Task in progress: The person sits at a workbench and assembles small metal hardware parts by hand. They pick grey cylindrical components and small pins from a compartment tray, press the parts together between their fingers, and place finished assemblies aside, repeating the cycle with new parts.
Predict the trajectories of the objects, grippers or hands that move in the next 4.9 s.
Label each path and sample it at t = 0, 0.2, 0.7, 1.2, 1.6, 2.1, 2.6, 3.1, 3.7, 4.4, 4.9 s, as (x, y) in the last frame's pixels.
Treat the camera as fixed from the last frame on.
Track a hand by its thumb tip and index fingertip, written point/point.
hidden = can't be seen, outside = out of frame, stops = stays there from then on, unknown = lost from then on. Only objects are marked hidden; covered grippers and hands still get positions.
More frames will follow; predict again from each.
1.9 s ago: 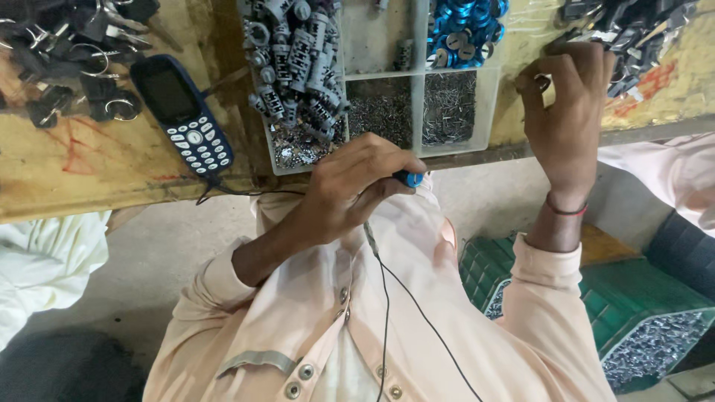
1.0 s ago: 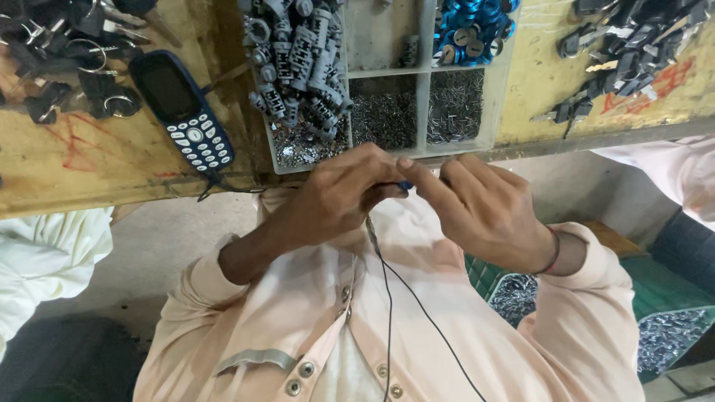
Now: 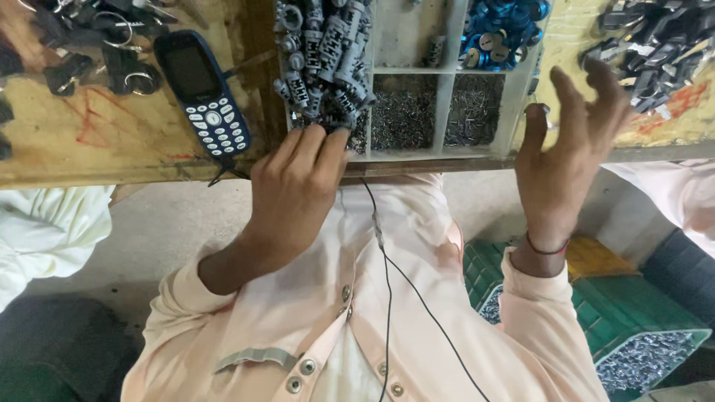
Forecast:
small silver shutter plate: hidden hidden hidden hidden (346, 147) (387, 169) (408, 155) (410, 154) (408, 158) (427, 166) (423, 175)
left hand: (346, 155)/(345, 134) (343, 149)/(338, 145) (334, 149)/(337, 144) (338, 148)/(339, 145) (348, 163)/(335, 152) (383, 166)/(390, 157) (398, 165)/(411, 142) (401, 160)/(405, 137) (405, 161)/(405, 151) (417, 166)/(425, 159) (417, 183)/(425, 179)
right hand: (524, 98)/(527, 64) (406, 130)/(413, 116) (417, 129)/(415, 120) (400, 132)/(410, 121) (403, 133)/(408, 125) (420, 143)/(420, 136) (422, 151)/(426, 143) (417, 162)/(431, 157) (477, 124)/(485, 119) (432, 172)/(441, 163) (452, 165)/(442, 172)

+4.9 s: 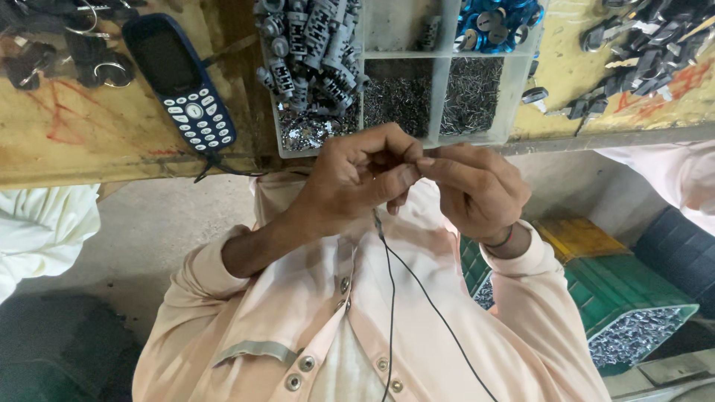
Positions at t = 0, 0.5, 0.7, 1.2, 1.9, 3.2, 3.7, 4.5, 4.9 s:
small silver shutter plate: (418, 164) (450, 138) (338, 143) (308, 165) (359, 169) (411, 128) (415, 136) stops
left hand: (412, 174)/(420, 168) (428, 144)/(440, 142) (340, 142)/(352, 142) (302, 160)/(308, 159) (347, 172)/(354, 162) (396, 133)/(401, 122) (403, 140)/(409, 136) (402, 148)/(403, 139) (401, 147)/(404, 140)
right hand: (448, 153)/(438, 160) (487, 132)/(491, 118) (517, 99)/(527, 90) (491, 107)/(488, 95) (425, 105)/(435, 97) (425, 138)/(431, 134) (428, 142)/(430, 139) stops

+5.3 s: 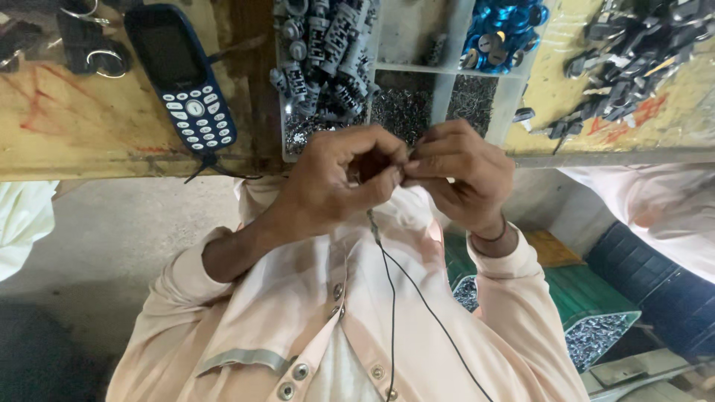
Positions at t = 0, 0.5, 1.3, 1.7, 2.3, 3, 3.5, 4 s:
black-headed keys on a ring: (523, 115) (523, 115) (523, 115) (523, 115) (523, 115) (523, 115) (523, 115) (489, 153)
small silver shutter plate: (401, 170) (404, 155) (403, 157) hidden hidden hidden hidden hidden
grey lock cylinder: hidden hidden (416, 152) (410, 155) (409, 175) (416, 153) (416, 202) (417, 176)
blue metal cap: hidden hidden hidden hidden hidden (426, 153) (427, 205) (428, 178)
left hand: (397, 179)/(401, 168) (397, 157)/(405, 153) (399, 161)/(390, 156) (400, 156)/(387, 155) (407, 181)/(415, 166) (406, 168)/(405, 163) (412, 214)/(431, 192) (422, 186)/(436, 157)
right hand: (409, 171)/(420, 164) (462, 35)/(440, 18) (423, 144)/(420, 126) (434, 154)/(422, 140) outside (438, 153)/(435, 140) (439, 202)/(435, 158) (479, 157)/(528, 147)

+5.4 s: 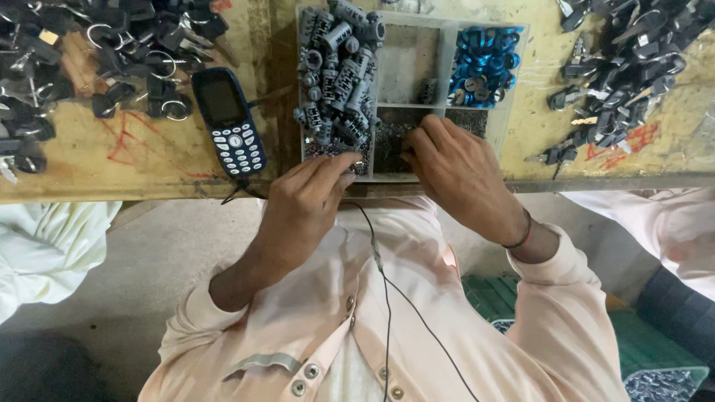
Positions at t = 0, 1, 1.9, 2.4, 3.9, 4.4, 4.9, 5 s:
small silver shutter plate: (357, 166) (384, 174) (380, 182) (384, 184) (380, 185) stops
left hand: (348, 182)/(355, 158) (380, 178)/(382, 167) (374, 184)/(377, 173) (380, 186)/(382, 175) (375, 186)/(378, 176) (371, 187)/(373, 178) stops
right hand: (407, 159)/(417, 150) (408, 164)/(407, 147) (408, 160)/(406, 140) (473, 196)/(493, 127) (473, 216)/(489, 105) (477, 199)/(484, 108) (482, 206)/(483, 112) (483, 211)/(483, 119)

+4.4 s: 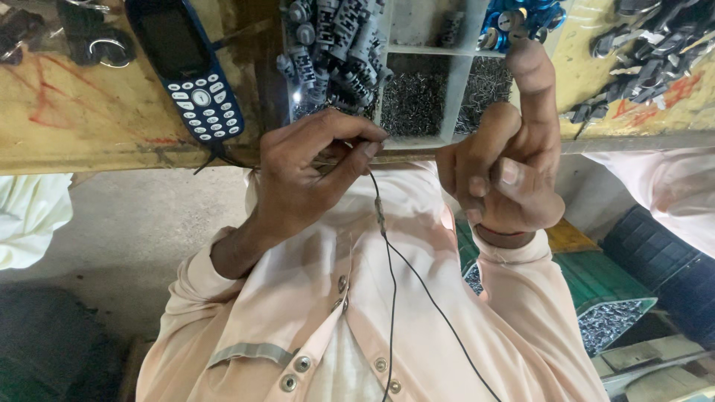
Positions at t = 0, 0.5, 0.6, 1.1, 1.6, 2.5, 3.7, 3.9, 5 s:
small silver shutter plate: (379, 143) (378, 143) (378, 144) (382, 141) (389, 142) (423, 132) (411, 144) (404, 137) (416, 143)
left hand: (373, 145)/(376, 134) (370, 145)/(373, 133) (371, 145)/(374, 133) (375, 144)/(378, 131) (385, 147)/(385, 133) (415, 137)/(419, 120) (403, 141)/(404, 124) (399, 140)/(403, 124) (406, 145)/(409, 132)
right hand: (507, 166)/(524, 43) (509, 174)/(522, 49) (509, 179)/(522, 59) (406, 126)/(421, 112) (408, 124)/(421, 116) (442, 133)/(428, 139) (421, 138)/(438, 108) (467, 112)/(474, 106) (427, 144)/(446, 135)

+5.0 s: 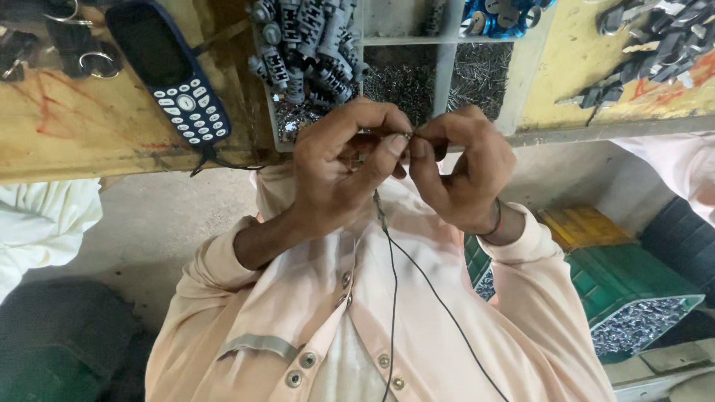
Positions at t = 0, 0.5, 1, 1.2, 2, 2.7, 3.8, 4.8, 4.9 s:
small silver shutter plate: (408, 136) (410, 136) (398, 146) (404, 162) (408, 167) (402, 148) hidden hidden hidden
grey lock cylinder: hidden hidden hidden hidden (427, 138) (413, 142) (403, 152) (418, 141) (419, 140)
blue metal cap: hidden hidden hidden hidden hidden hidden (487, 9) (434, 145) (434, 143)
left hand: (397, 138)/(402, 125) (396, 142)/(408, 130) (395, 154)/(399, 138) (395, 172)/(401, 164) (395, 168)/(399, 165) (396, 152)/(394, 148) (406, 162)/(406, 146) (402, 162)/(399, 155) (404, 160)/(400, 154)
right hand: (423, 136)/(441, 127) (417, 145)/(431, 132) (407, 147)/(415, 140) (419, 129)/(432, 105) (428, 136)/(420, 121) (425, 148)/(409, 123) (493, 15)/outside (449, 145)/(435, 127) (446, 149)/(436, 120)

